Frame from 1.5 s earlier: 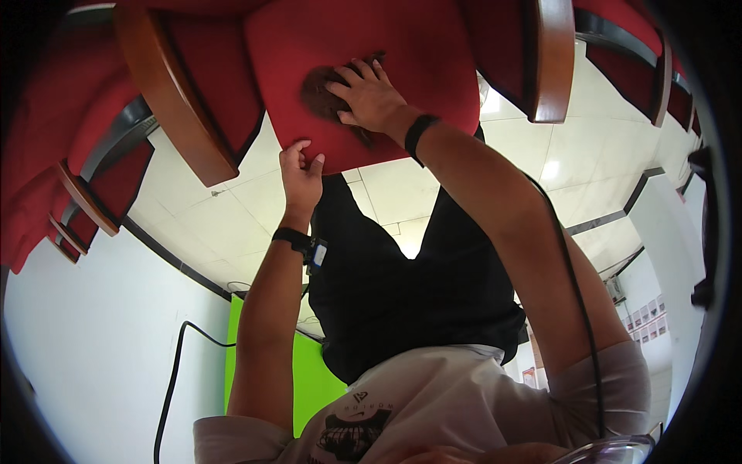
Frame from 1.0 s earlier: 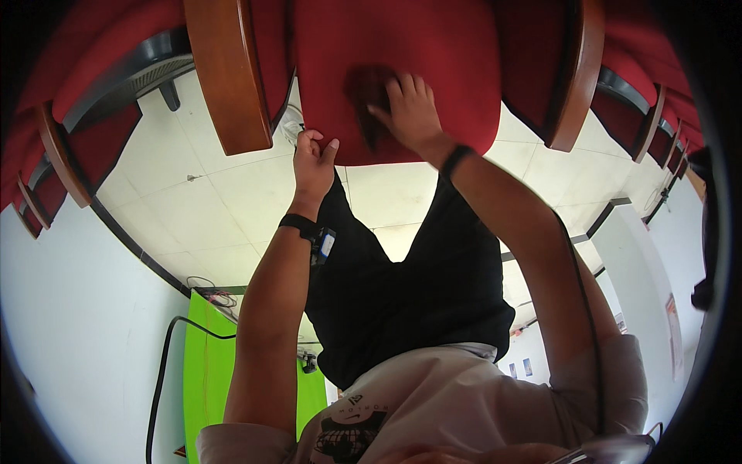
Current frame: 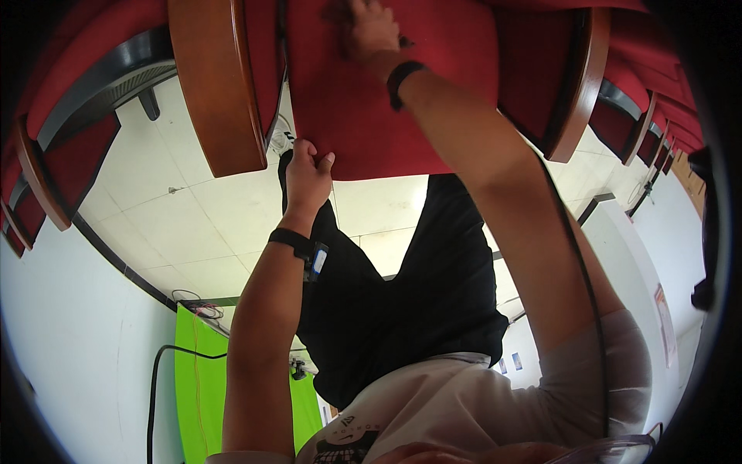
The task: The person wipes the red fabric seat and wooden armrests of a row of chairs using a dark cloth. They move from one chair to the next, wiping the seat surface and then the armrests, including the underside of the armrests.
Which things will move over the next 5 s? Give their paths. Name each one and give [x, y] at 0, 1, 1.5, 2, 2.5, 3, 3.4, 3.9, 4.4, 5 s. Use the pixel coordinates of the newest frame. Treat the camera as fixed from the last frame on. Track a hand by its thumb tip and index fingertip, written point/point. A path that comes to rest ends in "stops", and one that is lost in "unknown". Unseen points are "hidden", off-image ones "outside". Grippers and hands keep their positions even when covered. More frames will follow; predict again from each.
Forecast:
dark brown cloth: [348, 23] [319, 18] [474, 24] [458, 134] [461, 153] [356, 180] [404, 181] [291, 138] [291, 124] [322, 62]
red folding seat cushion: [392, 90] [385, 79] [378, 79] [384, 78] [385, 80] [394, 79] [400, 76] [400, 78] [404, 72] [402, 56]
left hand: [328, 156]/[312, 150] [331, 152]/[304, 147] [325, 151]/[300, 144] [331, 152]/[300, 145] [324, 150]/[297, 145] [320, 146]/[301, 144] [312, 140]/[301, 146] [291, 166]/[292, 163] [336, 164]/[326, 161] [341, 150]/[341, 125]
right hand: [345, 25]/outside [328, 36]/[303, 8] [487, 29]/[500, 17] [450, 142]/[469, 140] [459, 149]/[474, 155] [375, 161]/[365, 174] [402, 198]/[423, 168] [308, 176]/[286, 143] [306, 147]/[289, 120] [331, 74]/[340, 47]

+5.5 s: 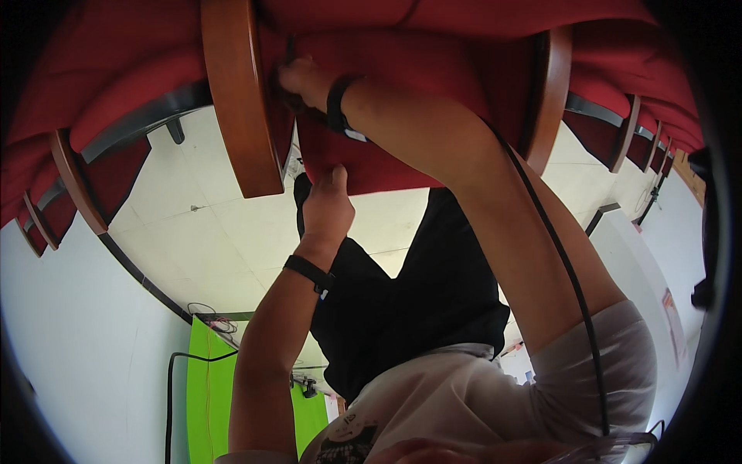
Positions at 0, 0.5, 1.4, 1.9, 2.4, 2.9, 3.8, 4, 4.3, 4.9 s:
dark brown cloth: [284, 84] [280, 57] [274, 42] [281, 81] [288, 111] [288, 143] [208, 12] [220, 26] [215, 12] outside
red folding seat cushion: [392, 104] [386, 105] [387, 104] [383, 103] [383, 103] [384, 110] [377, 83] [394, 33] [398, 25] [398, 25]
left hand: [338, 190]/[339, 170] [362, 191]/[341, 172] [362, 180]/[349, 173] [363, 180]/[343, 172] [358, 182]/[346, 178] [362, 189]/[342, 180] [363, 91]/[352, 72] [355, 65]/[343, 34] [332, 127]/[333, 108] [257, 113]/[247, 100]
right hand: [274, 70]/[286, 71] [271, 68]/[284, 57] [262, 40]/[272, 24] [270, 93]/[286, 81] [285, 114]/[296, 102] [282, 150]/[294, 137] [230, 17]/outside [235, 61]/[196, 51] [255, 38]/[206, 29] [246, 19]/outside

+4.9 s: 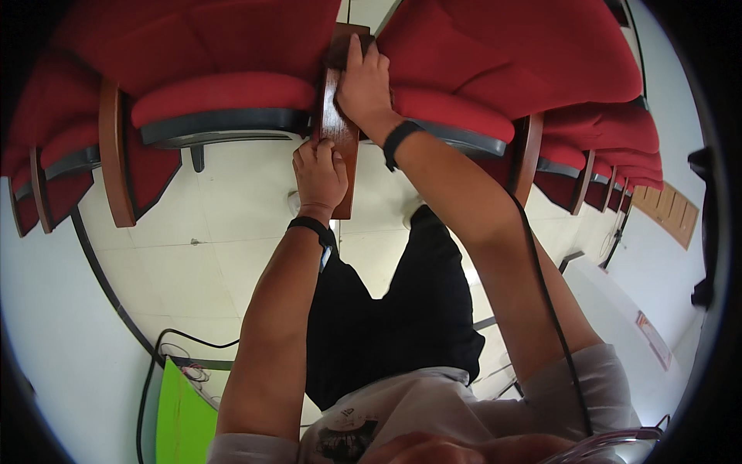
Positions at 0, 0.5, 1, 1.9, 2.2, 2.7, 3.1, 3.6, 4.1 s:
dark brown cloth: [348, 49] [347, 38] [325, 102] [339, 79] [353, 44] [362, 36] [337, 90] [341, 91] [332, 183]
left hand: [335, 153]/[329, 140] [329, 155]/[321, 137] [328, 155]/[317, 132] [328, 158]/[316, 131] [326, 158]/[314, 130] [327, 157]/[314, 130] [325, 154]/[312, 129] [267, 159]/[278, 157] [320, 136]/[313, 140]
right hand: [343, 76]/[360, 36] [323, 63]/[347, 28] [349, 140]/[314, 113] [347, 106]/[337, 74] [361, 71]/[358, 31] [328, 60]/[336, 24] [319, 119]/[323, 74] [312, 122]/[310, 95] [321, 197]/[312, 175]

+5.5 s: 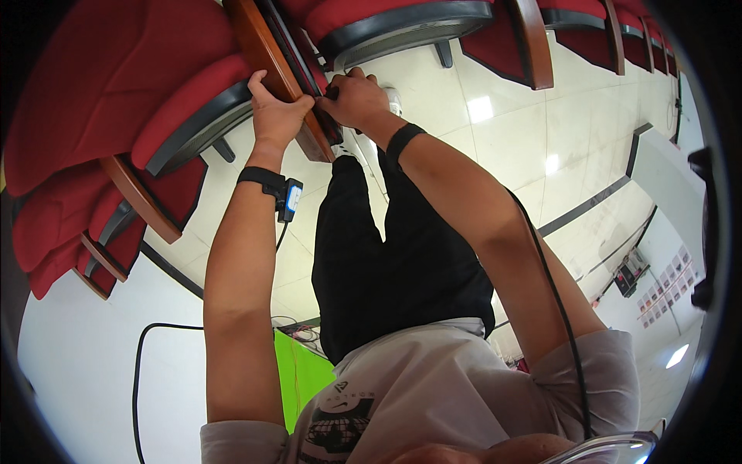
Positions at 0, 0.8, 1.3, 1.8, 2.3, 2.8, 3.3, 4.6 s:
dark brown cloth: [334, 93] [309, 61] [308, 49] [316, 63] [330, 207] [358, 193] [381, 183] [311, 148]
hinged wooden armrest cover: [274, 67] [269, 79] [271, 89] [275, 87] [266, 85] stops
wooden writing tablet with black bracket: [297, 51] [297, 84] [295, 89] [287, 87] [261, 99] [301, 160] [329, 186] [319, 200]
left hand: [307, 97]/[261, 72] [292, 93]/[249, 65] [292, 99]/[252, 65] [278, 90]/[258, 74] [269, 130]/[276, 121] [279, 127]/[249, 93] [302, 191]/[287, 155] [283, 247]/[255, 185]
right hand: [319, 105]/[332, 93] [282, 41]/[280, 16] [261, 35]/[263, 23] [260, 42]/[260, 27] [303, 180]/[285, 152] [357, 266]/[349, 255] [366, 188]/[364, 149] [309, 170]/[304, 133]

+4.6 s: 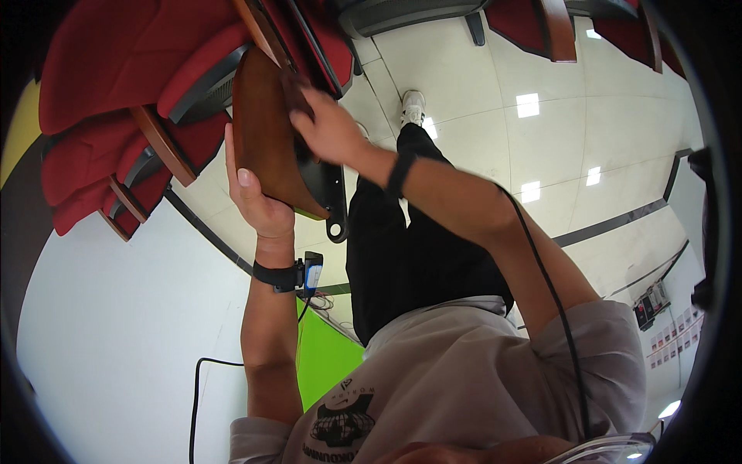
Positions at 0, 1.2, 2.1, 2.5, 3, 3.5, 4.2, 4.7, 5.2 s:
dark brown cloth: [297, 97] [327, 121] [337, 121] [339, 104] [351, 79] [347, 126] [339, 153] [359, 85] [334, 107]
wooden writing tablet with black bracket: [278, 135] [286, 147] [281, 144] [280, 139] [278, 138] [280, 139] stops
left hand: [234, 170]/[234, 123] [271, 193]/[252, 149] [270, 197]/[255, 152] [266, 190]/[253, 145] [262, 181]/[249, 139] [257, 177]/[244, 133] [253, 169]/[244, 127] [250, 167]/[243, 124] [252, 158]/[247, 116]
right hand: [292, 116]/[293, 85] [321, 119]/[316, 99] [342, 130]/[331, 119] [344, 124]/[329, 111] [342, 110]/[325, 96] [355, 132]/[346, 122] [356, 163]/[334, 149] [344, 122]/[325, 105] [343, 125]/[331, 109]

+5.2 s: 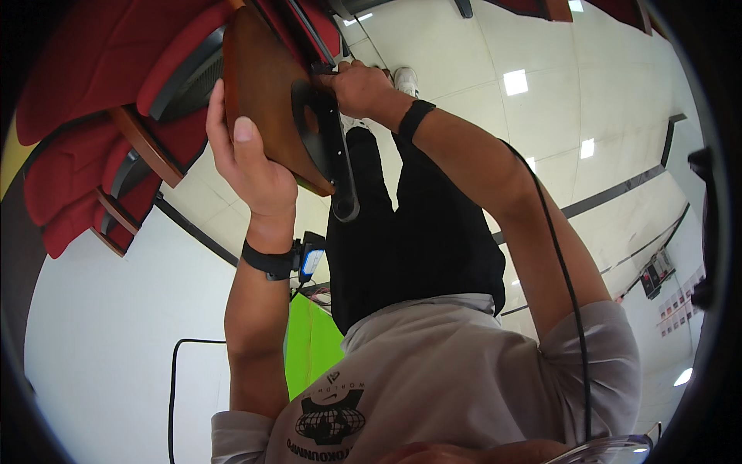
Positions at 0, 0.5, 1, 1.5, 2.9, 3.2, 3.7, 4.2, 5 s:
dark brown cloth: [326, 79] [333, 114] [342, 190] [358, 176] [336, 138] [348, 83] [353, 100] [353, 95] [331, 89]
wooden writing tablet with black bracket: [274, 102] [282, 100] [278, 91] [288, 93] [293, 58] [289, 56] [299, 42] [281, 48] [257, 43]
left hand: [237, 119]/[230, 78] [249, 97]/[235, 59] [241, 80]/[239, 45] [241, 61]/[247, 29] outside outside outside outside outside
right hand: [337, 97]/[322, 82] [355, 125]/[333, 111] [366, 198]/[340, 180] [368, 210]/[342, 205] [352, 155]/[333, 127] [354, 102]/[339, 73] [362, 128]/[353, 92] [357, 112]/[363, 91] [337, 94]/[334, 89]

